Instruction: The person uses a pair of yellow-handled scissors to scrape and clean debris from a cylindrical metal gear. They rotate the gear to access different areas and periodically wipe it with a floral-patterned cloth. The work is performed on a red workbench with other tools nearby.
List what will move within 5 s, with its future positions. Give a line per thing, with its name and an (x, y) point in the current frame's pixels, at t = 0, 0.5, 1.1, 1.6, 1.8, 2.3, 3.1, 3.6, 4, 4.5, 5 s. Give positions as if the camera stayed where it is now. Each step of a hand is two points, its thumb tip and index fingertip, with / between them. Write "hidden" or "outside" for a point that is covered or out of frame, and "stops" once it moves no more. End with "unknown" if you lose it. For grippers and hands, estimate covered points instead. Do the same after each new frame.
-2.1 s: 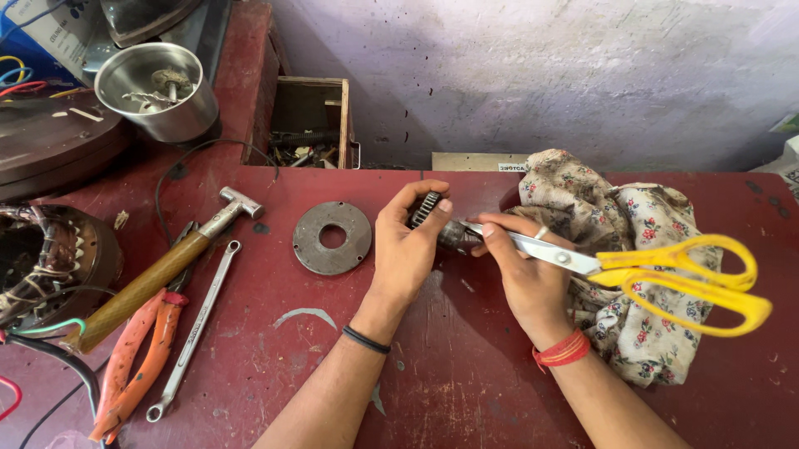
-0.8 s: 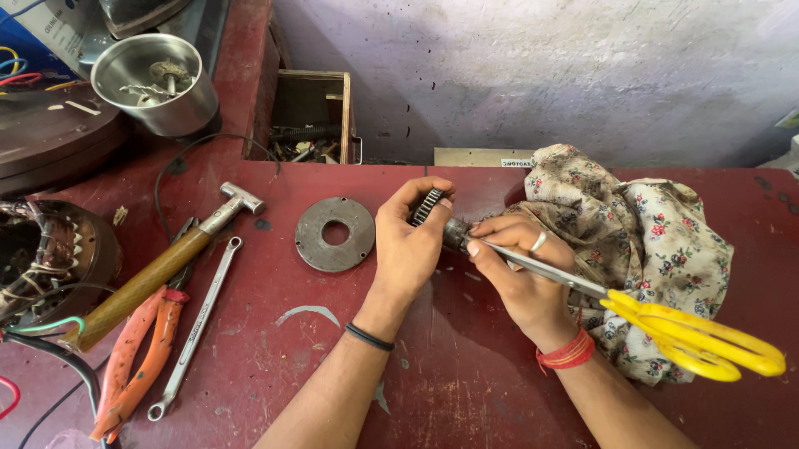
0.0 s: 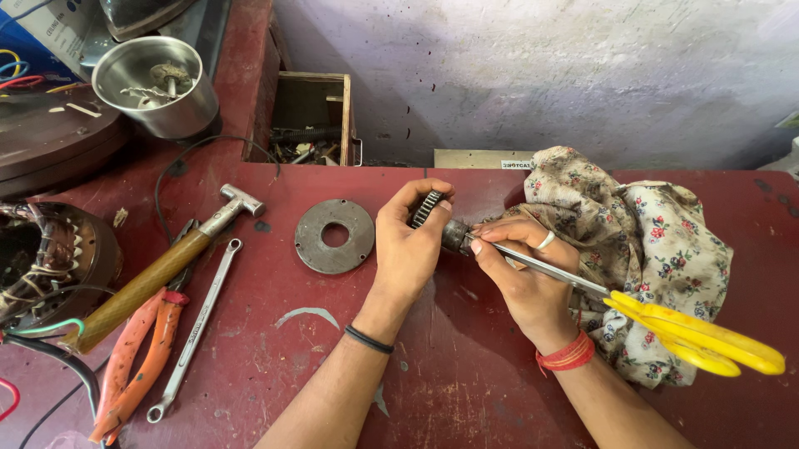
yellow-handled scissors: (618, 301) (623, 290) (504, 436) (621, 291) (611, 298) (604, 302) (611, 272) (615, 286) (619, 284) (598, 305) (605, 278)
cylindrical metal gear: (441, 224) (443, 220) (426, 218) (428, 218) (428, 218) (434, 222) stops
left hand: (445, 204)/(451, 191) (449, 201)/(451, 186) (432, 198)/(434, 182) (434, 196)/(437, 182) (434, 197)/(437, 181) (442, 201)/(445, 187) stops
right hand: (478, 246)/(487, 238) (481, 241)/(486, 235) outside/(343, 435) (483, 238)/(491, 234) (477, 241)/(480, 232) (470, 239)/(477, 233) (471, 233)/(473, 231) (473, 235)/(476, 238) (476, 235)/(484, 232) (468, 242)/(473, 235) (471, 237)/(475, 229)

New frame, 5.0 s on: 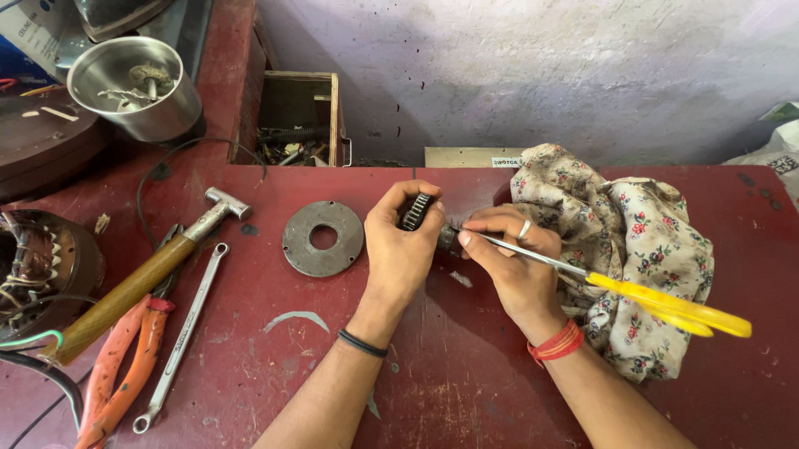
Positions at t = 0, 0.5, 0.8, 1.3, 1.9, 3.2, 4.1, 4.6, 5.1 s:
cylindrical metal gear: (429, 224) (431, 225) (431, 225) (431, 224) (431, 224) (433, 224) (433, 235) (444, 237) (444, 234)
left hand: (439, 204)/(437, 195) (438, 208)/(439, 196) (438, 206)/(438, 196) (439, 206)/(437, 196) (438, 205)/(437, 195) (443, 208)/(437, 191) (434, 211)/(420, 184) (436, 216)/(435, 193) (453, 222)/(440, 219)
right hand: (464, 239)/(468, 231) (469, 234)/(473, 233) (470, 235)/(474, 235) (469, 235)/(475, 237) (470, 235)/(476, 236) (463, 238)/(471, 241) (483, 222)/(479, 221) (477, 226)/(474, 223) (470, 226)/(467, 220)

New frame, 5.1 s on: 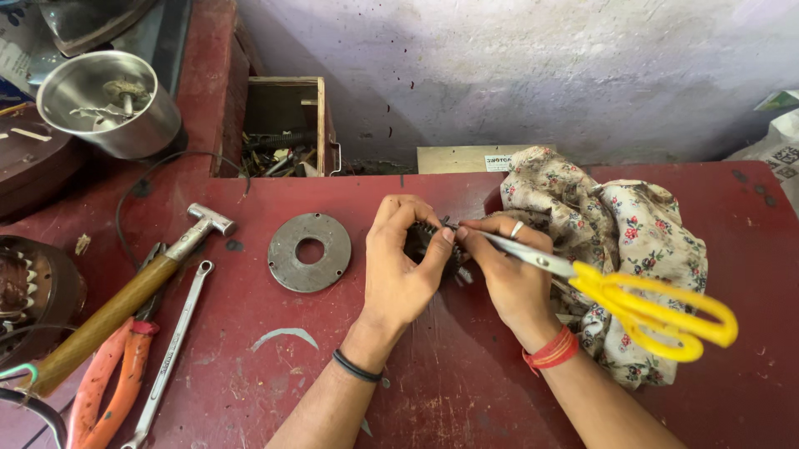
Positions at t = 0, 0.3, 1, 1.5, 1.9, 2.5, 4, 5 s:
yellow-handled scissors: (584, 278) (577, 289) (574, 310) (572, 311) (553, 345) (554, 342) (557, 339) (570, 347)
cylindrical metal gear: (436, 246) (434, 248) (421, 253) (407, 254) (411, 257) (414, 256) (417, 258) (420, 261)
left hand: (445, 234)/(432, 231) (434, 227)/(425, 226) (409, 245)/(399, 237) (387, 237)/(385, 219) (389, 238)/(406, 200) (393, 240)/(410, 212) (396, 241)/(414, 227) (399, 243)/(417, 229)
right hand: (464, 236)/(460, 229) (463, 238)/(459, 234) (457, 249)/(455, 241) (442, 257)/(447, 247) (439, 254)/(447, 249) (438, 254)/(451, 252) (445, 249)/(456, 253) (439, 259)/(455, 264)

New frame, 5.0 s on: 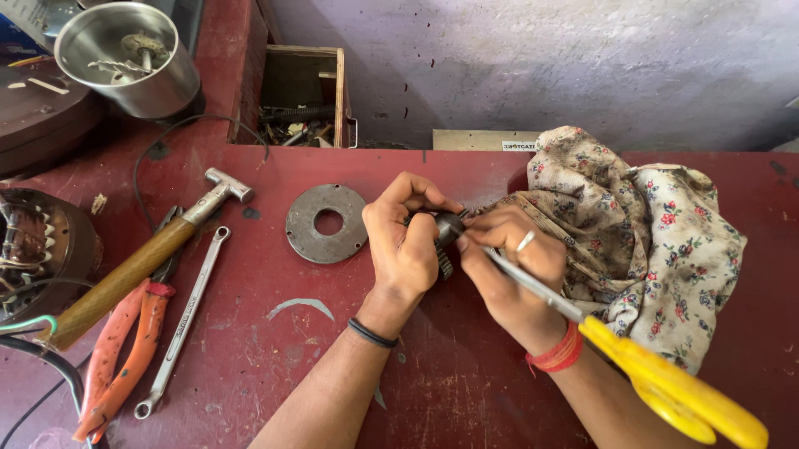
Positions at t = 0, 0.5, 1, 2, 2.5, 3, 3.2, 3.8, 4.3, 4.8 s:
yellow-handled scissors: (594, 329) (596, 324) (591, 324) (588, 344) (589, 338) (593, 326) (593, 328) (613, 323) (608, 281) (613, 288)
cylindrical metal gear: (439, 236) (441, 237) (442, 237) (439, 238) (437, 238) (438, 235) (440, 236) (445, 238) (445, 220) (451, 228)
left hand: (418, 216)/(438, 202) (420, 216)/(438, 206) (424, 217)/(440, 207) (416, 218)/(435, 209) (416, 218)/(431, 210) (419, 216)/(434, 210) (420, 217)/(433, 213) (426, 223)/(447, 195) (443, 183)/(437, 185) (440, 192)/(435, 202)
right hand: (460, 234)/(476, 240) (465, 235)/(478, 241) (465, 231)/(478, 238) (464, 238)/(478, 243) (462, 236)/(479, 240) (467, 237)/(478, 243) (464, 237)/(478, 243) (483, 231)/(490, 231) (478, 220)/(476, 213) (492, 216)/(489, 213)

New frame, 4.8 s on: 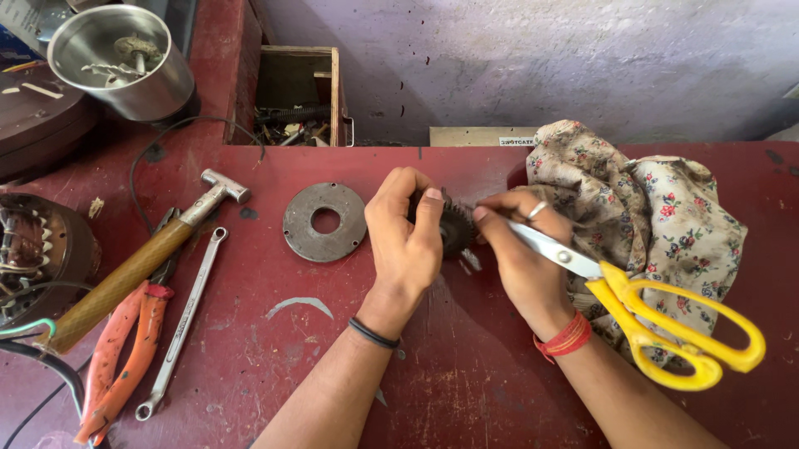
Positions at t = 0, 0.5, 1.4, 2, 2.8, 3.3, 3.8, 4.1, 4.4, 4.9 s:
yellow-handled scissors: (608, 281) (570, 330) (576, 322) (579, 312) (568, 338) (578, 337) (578, 328) (571, 342) (572, 341) (583, 329)
cylindrical metal gear: (444, 224) (436, 219) (439, 233) (435, 230) (434, 236) (430, 233) (433, 233) stops
left hand: (432, 189)/(428, 199) (444, 177)/(435, 180) (422, 213)/(422, 205) (416, 210)/(432, 174) (413, 213)/(433, 184) (409, 216)/(427, 188) (412, 213)/(429, 195) stops
right hand: (486, 211)/(483, 208) (467, 230)/(465, 221) (472, 227)/(471, 231) (463, 231)/(465, 227) (464, 236)/(469, 235) (464, 235)/(473, 240) stops

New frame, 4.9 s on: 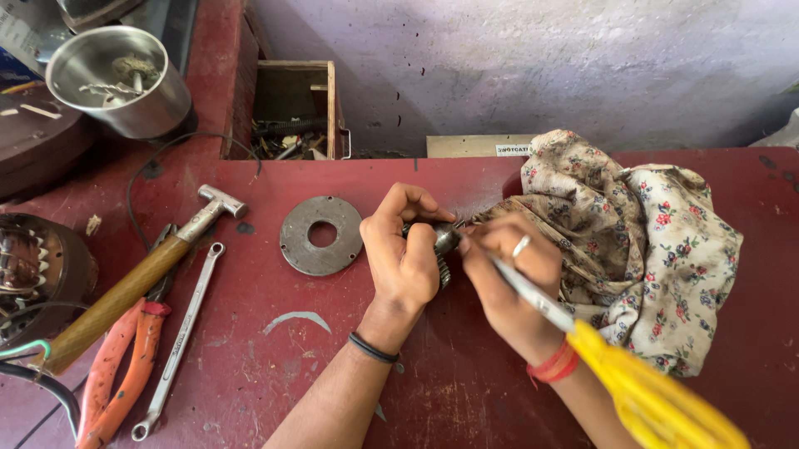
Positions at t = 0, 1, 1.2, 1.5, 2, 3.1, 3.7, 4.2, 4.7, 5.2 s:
yellow-handled scissors: (583, 338) (576, 350) (577, 352) (589, 328) (591, 316) (610, 299) (581, 304) (557, 339) (566, 289) (578, 312)
cylindrical metal gear: (436, 246) (439, 248) (440, 248) (440, 245) (441, 244) (437, 227) (429, 222) (426, 227) (439, 241) (439, 242)
left hand: (415, 224)/(430, 209) (421, 231)/(433, 214) (426, 233)/(436, 213) (427, 235)/(435, 215) (432, 232)/(439, 211) (442, 194)/(424, 186) (422, 208)/(427, 183) (424, 225)/(429, 184) (438, 216)/(440, 192) (430, 223)/(429, 225)
right hand: (463, 246)/(473, 254) (463, 246)/(473, 252) (466, 248)/(476, 253) (468, 245)/(476, 253) (466, 242)/(473, 246) (495, 217)/(488, 223) (471, 228)/(470, 223) (463, 237)/(469, 233) (470, 232)/(468, 230) (467, 241)/(468, 242)

